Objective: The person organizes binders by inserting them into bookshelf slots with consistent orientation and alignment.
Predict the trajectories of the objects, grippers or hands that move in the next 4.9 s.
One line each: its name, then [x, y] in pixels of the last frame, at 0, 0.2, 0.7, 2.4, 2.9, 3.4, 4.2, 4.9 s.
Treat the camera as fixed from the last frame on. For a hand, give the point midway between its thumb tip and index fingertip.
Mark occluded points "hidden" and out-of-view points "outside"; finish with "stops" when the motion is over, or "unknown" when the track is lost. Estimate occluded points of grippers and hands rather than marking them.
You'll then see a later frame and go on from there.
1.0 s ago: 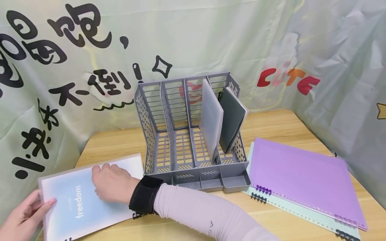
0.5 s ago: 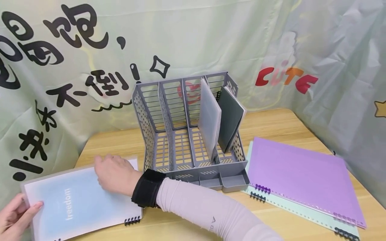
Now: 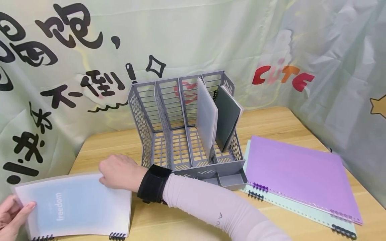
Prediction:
light blue "freedom" binder: [77, 206] [78, 207] [88, 206] [109, 184] [118, 176] [126, 171] [135, 160] [140, 155]
left hand: [34, 203] [38, 200] [51, 191] [73, 167] [81, 163] [89, 160] [104, 159] [117, 155]
right hand: [107, 181] [107, 185] [108, 196] [130, 183] [141, 177] [150, 175] [159, 167] [165, 165]

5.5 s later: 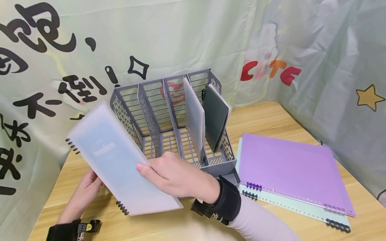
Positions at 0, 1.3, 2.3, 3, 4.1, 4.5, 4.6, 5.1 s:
light blue "freedom" binder: [121, 162] [128, 149] [139, 139] [144, 133] [148, 128] [150, 125] [153, 123] [167, 117]
left hand: [110, 166] [122, 168] [131, 167] stops
right hand: [153, 174] [164, 167] [173, 158] [176, 154] [181, 151] [180, 150] [186, 148] [202, 145]

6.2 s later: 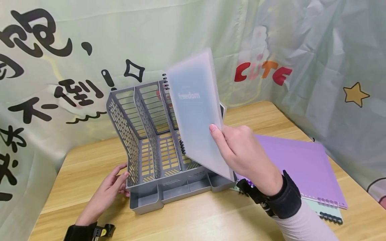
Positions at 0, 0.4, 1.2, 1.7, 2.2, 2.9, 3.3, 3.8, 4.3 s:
light blue "freedom" binder: [198, 114] [192, 119] [174, 119] [171, 121] [176, 123] [187, 118] [185, 120] [189, 122] [191, 123]
right hand: [225, 140] [208, 139] [185, 137] [182, 135] [187, 133] [195, 133] [193, 140] [198, 145] [204, 142]

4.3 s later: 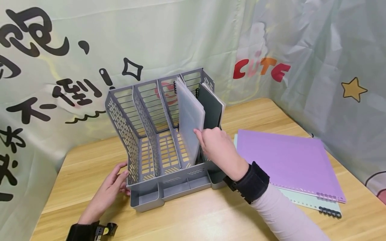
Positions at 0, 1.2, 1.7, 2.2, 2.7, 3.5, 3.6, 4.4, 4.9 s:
left hand: [130, 166] [130, 166] [129, 165] [155, 176] [191, 191] [214, 196] [218, 198] [246, 206] [253, 201]
right hand: [203, 140] [202, 137] [216, 138] [239, 135] [262, 135] [279, 145] [280, 144] [283, 142] [283, 143]

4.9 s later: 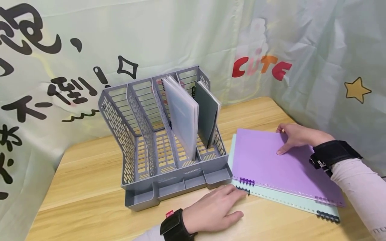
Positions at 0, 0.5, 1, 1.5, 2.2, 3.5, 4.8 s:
purple binder: [283, 164] [284, 164] [283, 163] [285, 163] [287, 162] [277, 148] [275, 136]
left hand: [248, 204] [252, 202] [250, 199] [250, 199] [244, 199] [190, 173] [142, 154]
right hand: [282, 144] [281, 143] [282, 143] [282, 142] [288, 136] [296, 127] [296, 113]

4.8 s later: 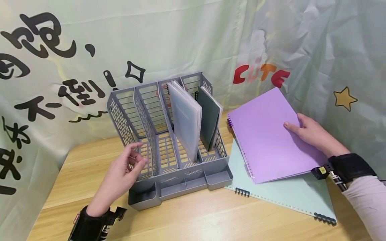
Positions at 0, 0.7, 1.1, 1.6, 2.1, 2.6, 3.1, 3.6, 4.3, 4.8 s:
purple binder: [273, 137] [271, 133] [272, 132] [272, 132] [273, 132] [273, 130] [276, 125] [285, 121] hidden hidden
left hand: [147, 153] [129, 148] [125, 146] [130, 148] [131, 149] stops
right hand: [294, 118] [292, 119] [293, 118] [294, 118] [294, 119] [295, 121] [301, 123] [312, 127] unknown

